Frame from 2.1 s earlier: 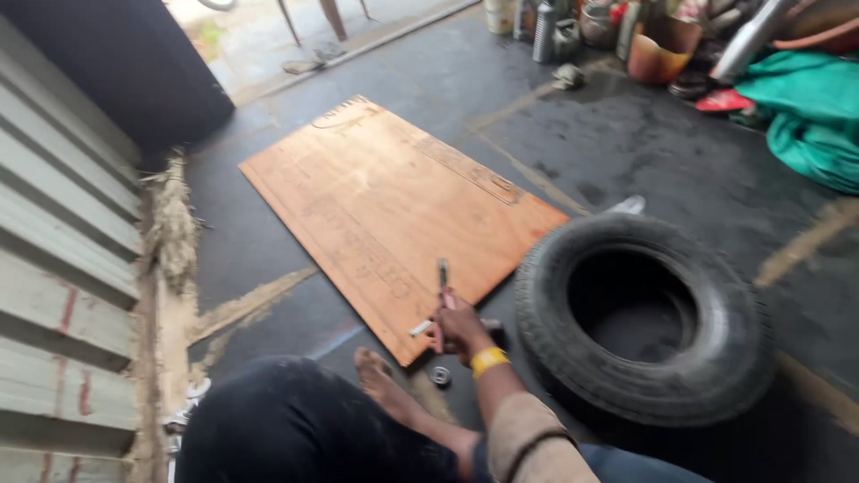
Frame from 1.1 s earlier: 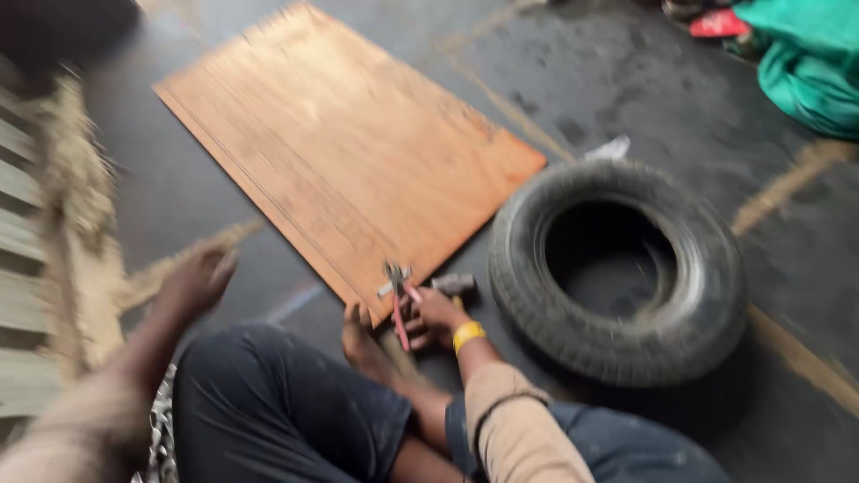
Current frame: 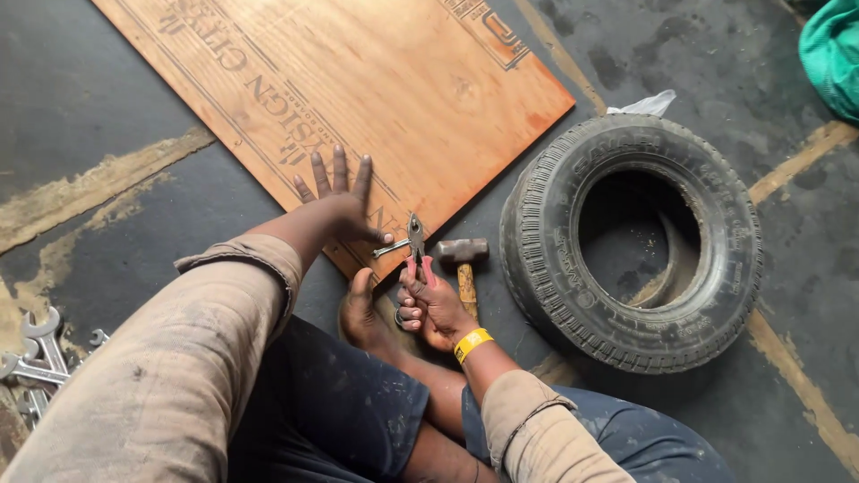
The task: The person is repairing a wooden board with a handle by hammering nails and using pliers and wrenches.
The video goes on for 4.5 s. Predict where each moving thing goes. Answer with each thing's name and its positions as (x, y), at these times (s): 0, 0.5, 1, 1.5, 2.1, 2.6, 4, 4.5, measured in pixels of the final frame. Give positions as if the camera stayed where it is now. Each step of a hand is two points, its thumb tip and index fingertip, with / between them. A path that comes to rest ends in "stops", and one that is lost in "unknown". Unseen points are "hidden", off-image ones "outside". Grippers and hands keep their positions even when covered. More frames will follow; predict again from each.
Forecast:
left hand: (393, 246)/(363, 157) (390, 246)/(365, 156) (389, 246)/(363, 159) (388, 250)/(361, 163) (386, 251)/(360, 163) (387, 251)/(360, 164) (387, 262)/(358, 161) (388, 260)/(361, 163)
right hand: (410, 270)/(409, 281) (406, 278)/(410, 281) (404, 283)/(407, 284) (405, 283)/(403, 280) (404, 287)/(404, 282) stops

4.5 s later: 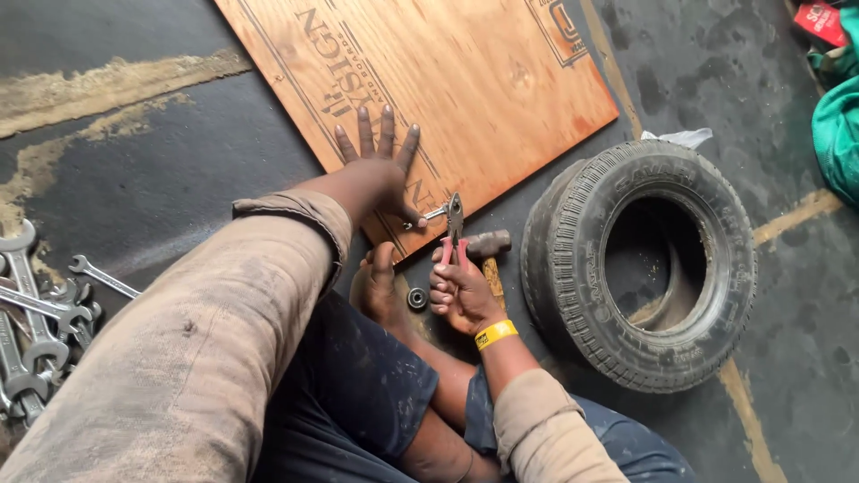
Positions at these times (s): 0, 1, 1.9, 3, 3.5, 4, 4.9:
pink-handled pliers: (455, 235) (452, 235) (452, 233) (450, 238) (450, 235) (446, 239) (486, 254)
left hand: (423, 233)/(411, 125) (420, 232)/(409, 122) (420, 232)/(410, 128) (415, 231)/(407, 123) (415, 230)/(417, 124) (410, 225)/(431, 139) (413, 234)/(435, 140)
right hand: (438, 267)/(436, 258) (438, 268)/(438, 259) (436, 268)/(437, 260) (431, 273)/(434, 265) (439, 258)/(432, 264) (455, 238)/(425, 259) (482, 275)/(485, 273)

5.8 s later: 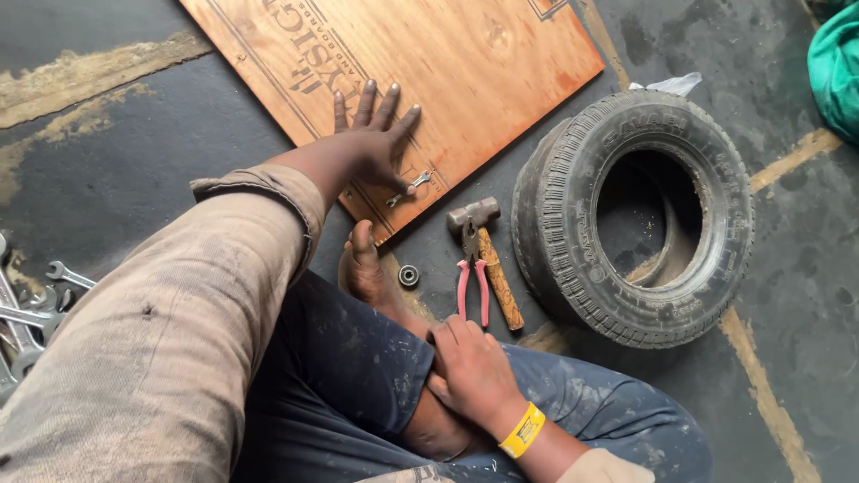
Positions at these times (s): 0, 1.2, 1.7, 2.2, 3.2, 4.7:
thin metal nail: hidden hidden (482, 262) (457, 202) hidden (425, 184)
left hand: (410, 203)/(413, 108) (406, 211)/(410, 113) (406, 210)/(412, 113) (407, 209)/(411, 115) (410, 206)/(411, 120) (418, 200)/(414, 178)
right hand: (430, 373)/(434, 339) (423, 362)/(435, 347) (476, 275)/(466, 269) (464, 208)/(454, 195) (430, 177)/(429, 171) (448, 178)/(442, 172)

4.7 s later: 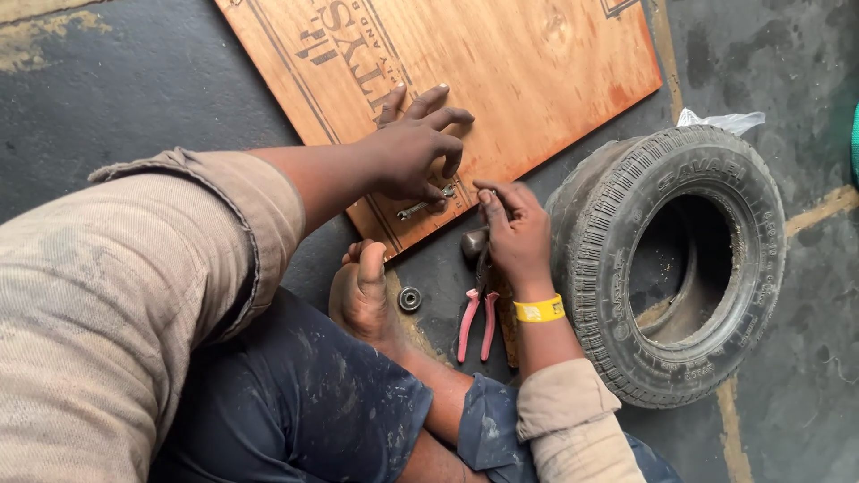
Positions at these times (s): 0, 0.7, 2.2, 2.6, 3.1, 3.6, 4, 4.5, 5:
wooden-handled hammer: (476, 247) hidden (541, 232) (525, 200) (542, 200) (531, 254) (500, 247) (499, 258) (504, 260)
small silver wrench: (425, 204) (421, 203) (448, 212) (449, 210) (444, 204) (456, 205) (456, 205) (441, 176) (436, 172)
thin metal nail: (450, 189) (450, 186) (486, 194) (486, 190) stops
left hand: (438, 208)/(438, 180) (438, 209)/(430, 192) (465, 195)/(468, 188) (463, 197)/(461, 187) (463, 196)/(464, 188) (440, 178)/(465, 154) (459, 158)/(455, 143) (432, 179)/(423, 153) (423, 177)/(419, 153)
right hand: (482, 193)/(475, 183) (464, 186)/(461, 172) (526, 280)/(524, 279) (516, 246)/(525, 245) (521, 246)/(528, 247) (524, 287)/(538, 289) (497, 277)/(520, 266) (501, 296)/(512, 277) (497, 300)/(510, 282)

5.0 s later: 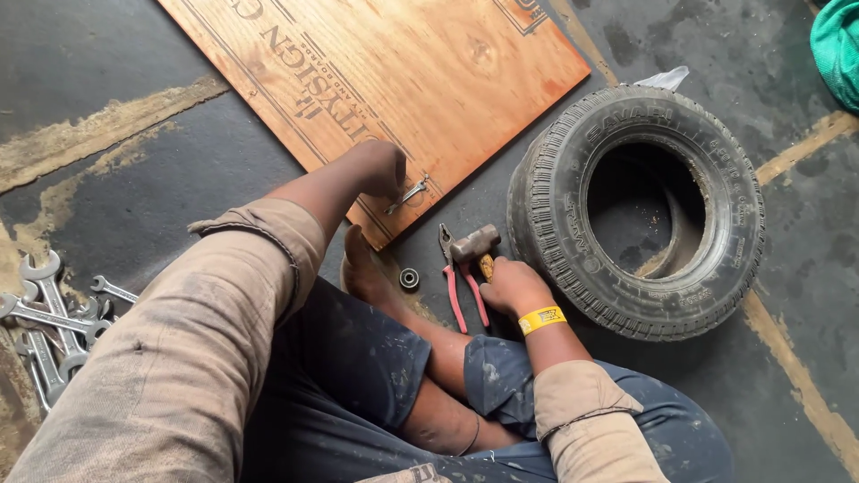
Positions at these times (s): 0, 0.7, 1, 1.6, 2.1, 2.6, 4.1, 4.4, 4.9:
small silver wrench: (408, 196) (427, 181) (423, 191) (420, 204) (431, 196) hidden (421, 194) (410, 204) (419, 192)
left hand: (398, 202)/(392, 186) (415, 199)/(403, 193) (416, 202)/(407, 193) (418, 205)/(406, 196) (418, 214)/(408, 195) (410, 207)/(403, 194) (407, 208)/(390, 200) (399, 208)/(381, 194) (333, 139)/(338, 144)
right hand: (488, 288)/(501, 273) (489, 289)/(498, 276) (488, 289)/(497, 277) (489, 291)/(497, 279) (489, 289)/(498, 278) (473, 288)/(488, 281) (481, 298)/(489, 287) (481, 301)/(490, 290) (477, 289)/(489, 277)

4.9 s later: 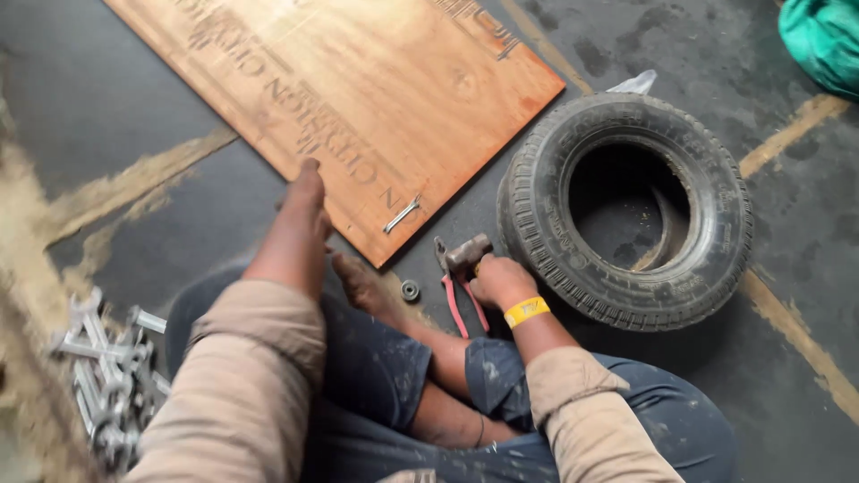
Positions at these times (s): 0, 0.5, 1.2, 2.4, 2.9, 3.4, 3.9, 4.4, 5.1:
plywood board: (342, 64) (346, 61) (358, 47) (345, 66) (366, 76) (370, 77) (367, 72) (364, 55) (326, 46)
wooden-handled hammer: (470, 256) (462, 249) (488, 252) stops
left hand: (330, 157)/(337, 161) (330, 170)/(333, 180) (331, 150)/(338, 160) (301, 163)/(318, 173) (309, 175)/(318, 189) (310, 177)/(318, 193) (315, 181)/(316, 207) (328, 179)/(308, 204) (403, 194)/(418, 165)
right hand: (476, 282)/(489, 270) (473, 245)/(482, 235) (412, 232)/(425, 227) (429, 229)/(431, 219) (417, 216)/(438, 197) (427, 207)/(439, 197) (426, 204)/(441, 197) (464, 222)/(480, 209) (500, 280)/(519, 281)

